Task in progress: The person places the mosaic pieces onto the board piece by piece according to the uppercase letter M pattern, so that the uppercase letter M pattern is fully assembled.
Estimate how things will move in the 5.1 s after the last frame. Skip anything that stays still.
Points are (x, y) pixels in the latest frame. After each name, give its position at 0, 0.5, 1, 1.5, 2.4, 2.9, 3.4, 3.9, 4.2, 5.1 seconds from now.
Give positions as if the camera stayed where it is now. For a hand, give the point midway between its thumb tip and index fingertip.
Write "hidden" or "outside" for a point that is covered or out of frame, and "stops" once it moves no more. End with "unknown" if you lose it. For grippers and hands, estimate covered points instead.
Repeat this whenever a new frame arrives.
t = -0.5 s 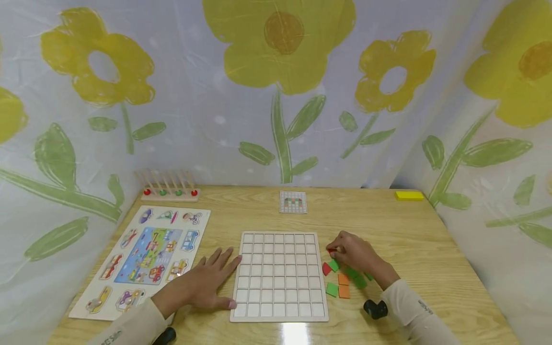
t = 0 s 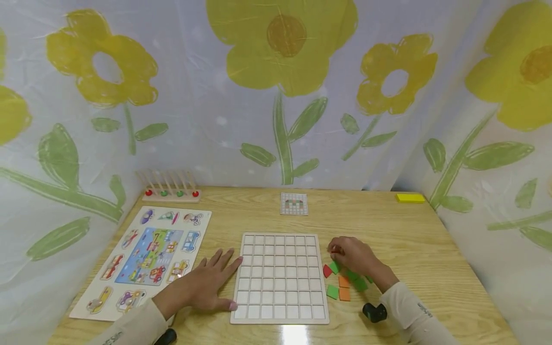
red quarter-circle tile: (333, 253) (333, 248) (328, 248) (316, 253) (295, 256) (285, 254) (278, 254) (271, 255) (268, 256) (259, 257)
right hand: (322, 253) (322, 250) (312, 252) (304, 255) (287, 258) (276, 255) (270, 255) (264, 254) (260, 256) (252, 258)

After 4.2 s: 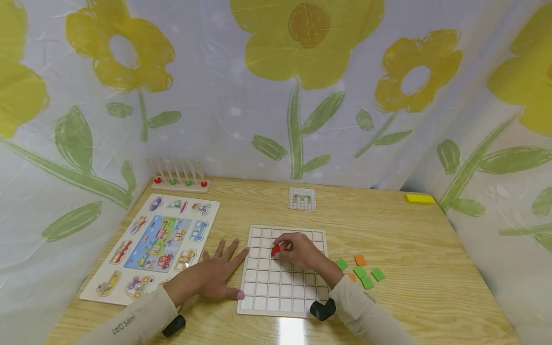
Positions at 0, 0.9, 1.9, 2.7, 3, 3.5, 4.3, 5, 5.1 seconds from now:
red quarter-circle tile: (276, 250) (266, 250) stops
right hand: (268, 249) (259, 251) (260, 253) (259, 252) (259, 252) (257, 254) (269, 240) (308, 242) (314, 243)

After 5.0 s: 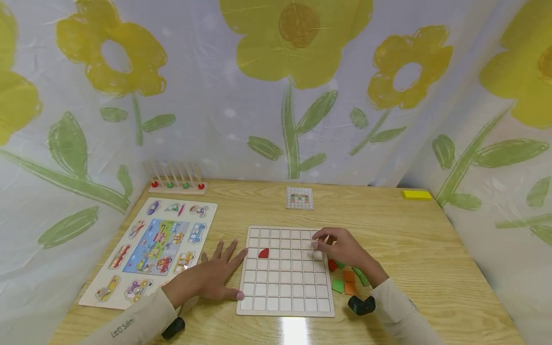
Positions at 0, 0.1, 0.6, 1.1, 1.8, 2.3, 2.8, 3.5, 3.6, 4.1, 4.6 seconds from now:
green square tile: (376, 272) (376, 272) (376, 272) (376, 272) (377, 269) (377, 268) (376, 268) (367, 258) (363, 256) (344, 252) (324, 250)
right hand: (305, 241) (312, 242) (342, 252) (361, 260) (364, 266) (363, 266) (363, 266) (352, 256) (349, 254) (333, 251) (314, 250)

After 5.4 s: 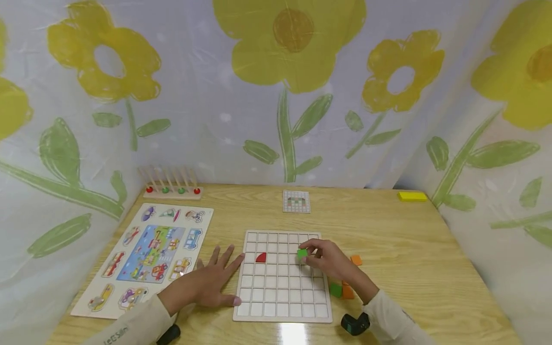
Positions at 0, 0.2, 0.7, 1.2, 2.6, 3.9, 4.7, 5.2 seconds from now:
green square tile: (302, 253) (298, 254) (289, 253) (283, 254) (272, 257) stops
right hand: (293, 253) (290, 254) (281, 253) (275, 254) (265, 257) (282, 251) (324, 245) (343, 251)

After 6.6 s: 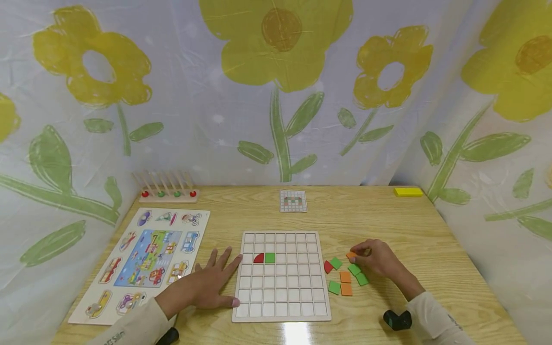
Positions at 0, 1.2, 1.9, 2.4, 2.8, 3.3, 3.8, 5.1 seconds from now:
orange square tile: (351, 256) (347, 249) (329, 249) (314, 251) (306, 251) (298, 252) (292, 253) (281, 257)
right hand: (342, 253) (337, 248) (318, 249) (305, 250) (298, 250) (291, 250) (285, 251) (274, 256)

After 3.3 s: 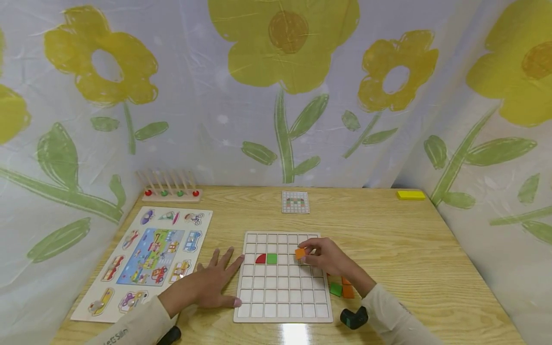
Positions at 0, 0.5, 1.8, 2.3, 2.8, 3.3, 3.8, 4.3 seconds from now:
orange square tile: (300, 253) (294, 254) (283, 258) stops
right hand: (294, 251) (287, 252) (276, 257) (277, 258) (278, 256) (285, 250) (310, 244) (326, 256)

